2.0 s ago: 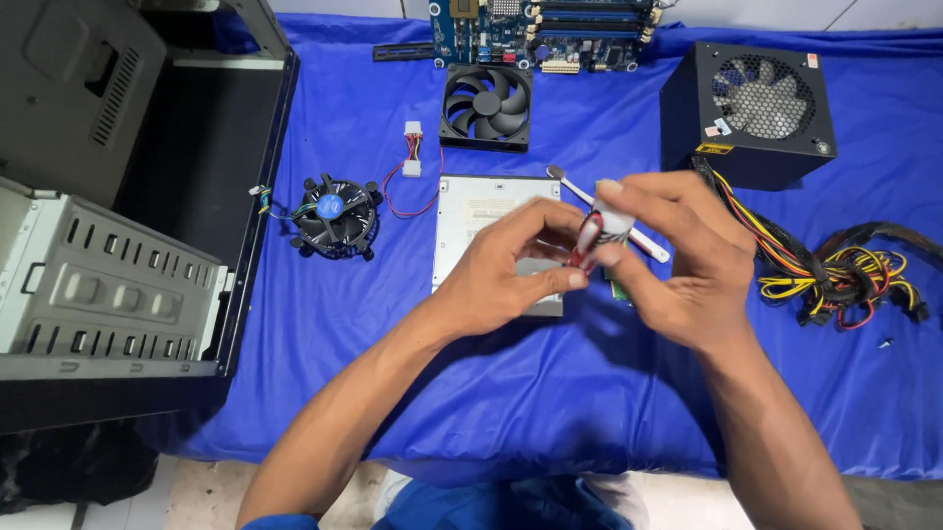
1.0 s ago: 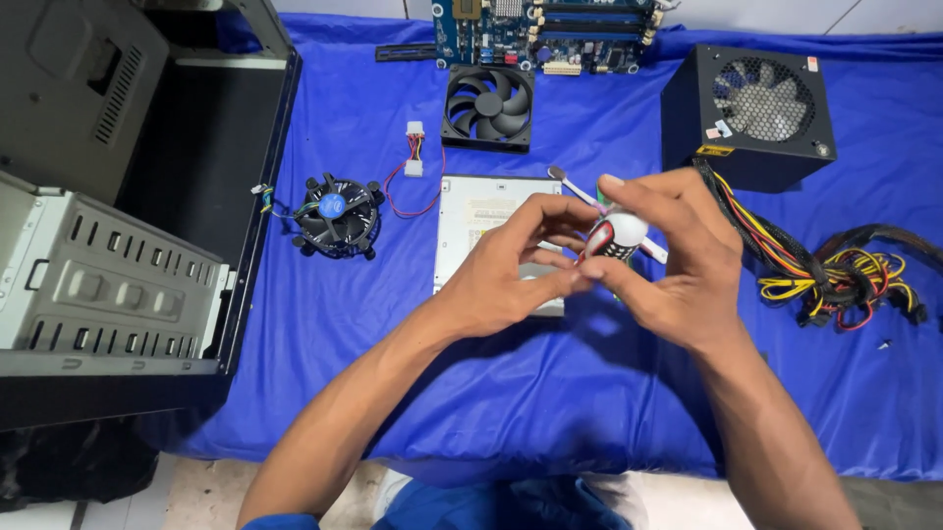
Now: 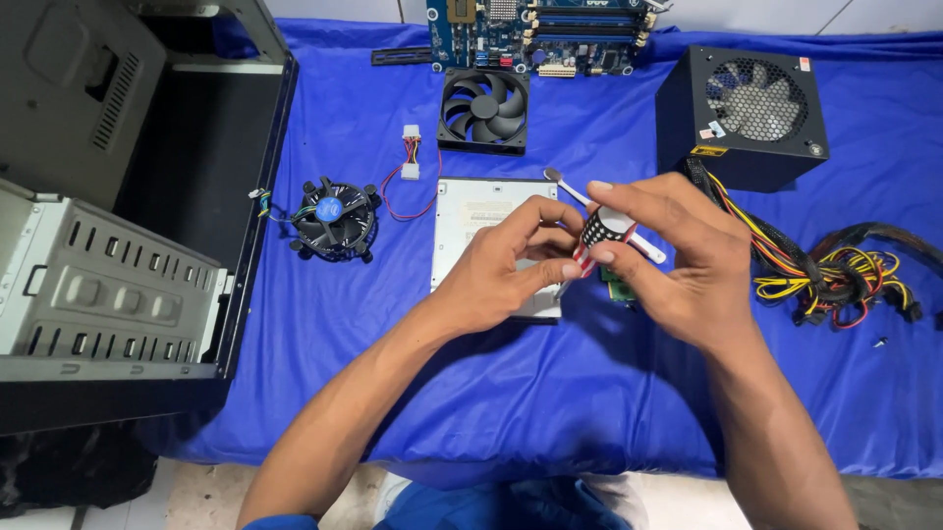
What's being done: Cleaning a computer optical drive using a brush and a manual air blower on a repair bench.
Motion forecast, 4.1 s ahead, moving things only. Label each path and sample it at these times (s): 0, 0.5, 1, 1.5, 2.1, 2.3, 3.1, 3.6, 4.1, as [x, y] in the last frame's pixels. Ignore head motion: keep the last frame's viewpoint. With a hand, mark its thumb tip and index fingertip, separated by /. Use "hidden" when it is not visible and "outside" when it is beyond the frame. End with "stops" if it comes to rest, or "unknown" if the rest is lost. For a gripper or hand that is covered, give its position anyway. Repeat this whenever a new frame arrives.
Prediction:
flag-patterned screwdriver: [592, 247] [590, 249] [606, 264] [582, 246] [594, 254] [592, 258] [647, 306] [671, 330] [671, 330]
left hand: [582, 268]/[578, 234] [577, 269]/[584, 251] [545, 269]/[558, 238] [515, 251]/[519, 227] [511, 248]/[518, 225] [511, 248]/[518, 225] [515, 248]/[523, 227] [504, 226]/[509, 206] [435, 194]/[448, 160]
right hand: [593, 243]/[598, 190] [598, 240]/[592, 195] [599, 244]/[609, 236] [543, 239]/[589, 270] [560, 208]/[598, 260] [555, 215]/[593, 266] [577, 289]/[623, 308] [865, 318]/[872, 311] [885, 339]/[885, 342]

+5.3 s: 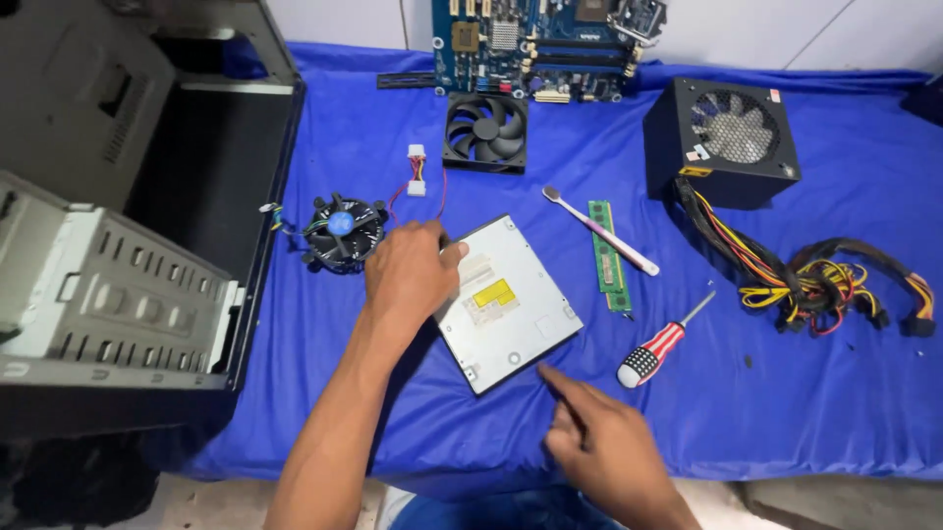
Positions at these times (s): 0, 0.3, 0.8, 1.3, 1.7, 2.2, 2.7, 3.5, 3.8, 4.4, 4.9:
silver optical drive: [501, 303] [493, 303] [533, 286] stops
left hand: [460, 249]/[435, 247] [430, 290]/[407, 271] [463, 332]/[447, 259] [461, 329]/[458, 264] [466, 333]/[466, 301] [497, 360]/[506, 359] [508, 368]/[509, 353] [491, 346]/[503, 351] [494, 340]/[506, 351] [504, 339]/[512, 351] [505, 337]/[507, 354]
right hand: [559, 431]/[542, 366] [559, 352]/[543, 314] [533, 331]/[525, 326] [512, 365]/[508, 350] [564, 341]/[557, 319] [676, 313]/[681, 295] [654, 329]/[675, 309] [653, 328]/[669, 315] stops

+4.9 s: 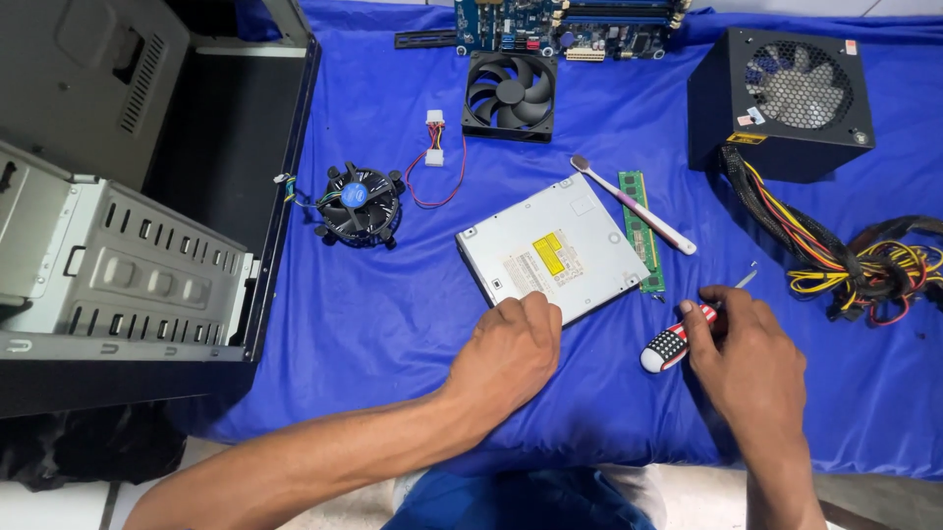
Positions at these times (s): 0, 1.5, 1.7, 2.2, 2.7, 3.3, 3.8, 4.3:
left hand: [525, 317]/[526, 334] [532, 336]/[532, 295] [517, 324]/[524, 284] [511, 323]/[513, 280] [513, 324]/[506, 294] [522, 352]/[517, 330] [516, 354]/[521, 339] [512, 341]/[503, 298]
right hand: [688, 310]/[706, 297] [577, 336]/[583, 315] [567, 354]/[564, 328] [561, 352]/[557, 313] [559, 355]/[558, 318] [561, 360]/[549, 338] [538, 388]/[532, 377] [535, 417]/[517, 407]

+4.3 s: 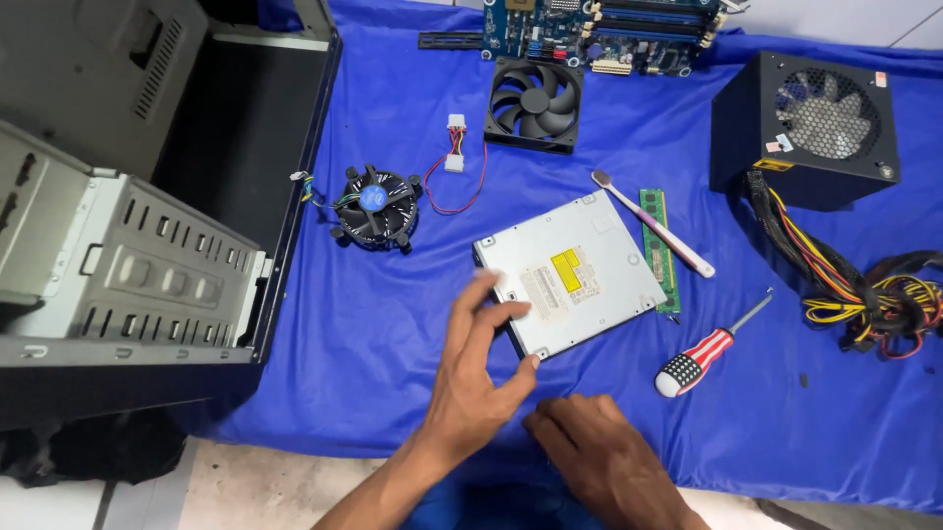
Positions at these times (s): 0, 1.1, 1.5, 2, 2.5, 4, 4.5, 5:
flag-patterned screwdriver: [715, 346] [715, 346] [714, 341] [673, 355] [660, 341] [585, 353] [588, 359] [588, 369]
left hand: [528, 356]/[523, 312] [530, 363]/[514, 311] [530, 361]/[525, 334] [532, 359]/[542, 356] [531, 368]/[545, 357] [526, 363]/[532, 345] stops
right hand: [546, 433]/[527, 422] [567, 378]/[546, 366] [683, 404]/[635, 356] [665, 384]/[657, 336] [675, 382]/[721, 315] [594, 377]/[617, 325] [598, 395]/[623, 339] [597, 413]/[619, 360]

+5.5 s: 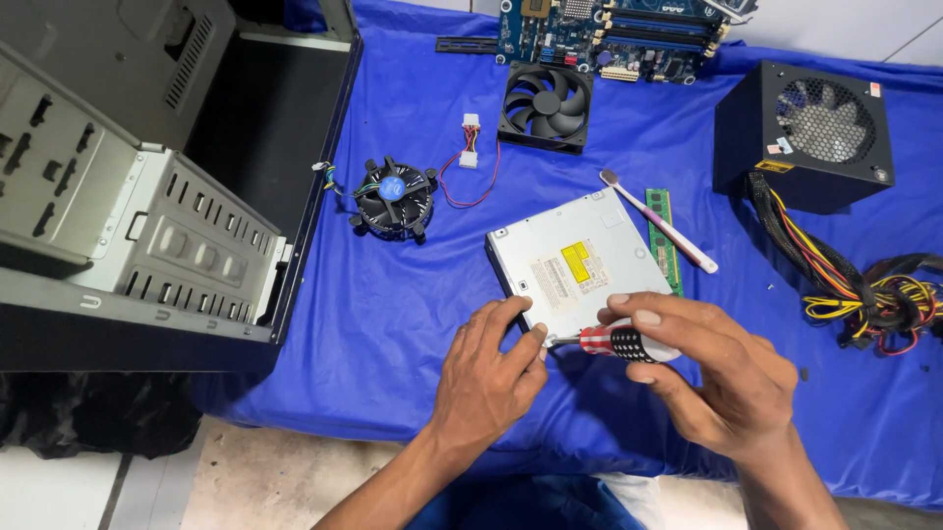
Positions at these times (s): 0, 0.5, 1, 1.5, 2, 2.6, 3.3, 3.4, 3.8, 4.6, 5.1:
flag-patterned screwdriver: [604, 342] [607, 345] [610, 348] [607, 343] [587, 317] [583, 313] [574, 317] [578, 316] [594, 310] stops
left hand: [535, 348]/[538, 331] [536, 350]/[539, 332] [535, 348]/[538, 331] [534, 348]/[539, 331] [536, 349]/[539, 331] [534, 351]/[538, 329] [576, 358]/[562, 299] [593, 356]/[564, 284] [596, 324]/[575, 278] [589, 311]/[591, 267] [586, 315]/[598, 277]
right hand: [630, 371]/[643, 320] [631, 381]/[648, 332] [635, 384]/[652, 335] [629, 377]/[646, 330] [622, 322]/[598, 271] [601, 312]/[584, 256] [584, 293]/[589, 249] [575, 284]/[609, 253] [612, 293]/[605, 253] [609, 304]/[610, 249] [617, 313]/[612, 275]

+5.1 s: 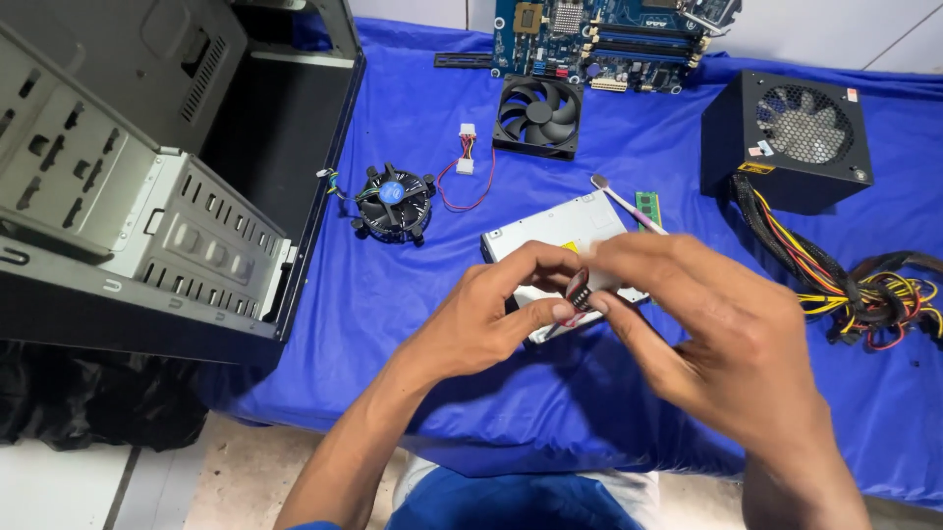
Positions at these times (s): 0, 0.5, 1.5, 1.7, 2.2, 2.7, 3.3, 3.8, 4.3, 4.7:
flag-patterned screwdriver: [578, 294] [578, 296] [582, 296] [586, 293] [564, 290] [572, 294] [563, 295] [574, 291] [583, 295] [608, 278]
left hand: [570, 305]/[582, 270] [575, 326]/[588, 265] [578, 324]/[584, 267] [575, 313]/[586, 270] [575, 314]/[582, 263] [591, 347]/[591, 270] [591, 342]/[583, 265] [552, 309]/[580, 253] [589, 333]/[581, 263] [550, 340]/[569, 265]
right hand: [595, 298]/[589, 262] [583, 292]/[585, 261] [579, 289]/[602, 269] [571, 295]/[611, 276] [594, 280]/[589, 264] [570, 285]/[591, 266] [576, 285]/[588, 263] [623, 277]/[588, 256] [562, 294]/[580, 249] [607, 265]/[617, 217]

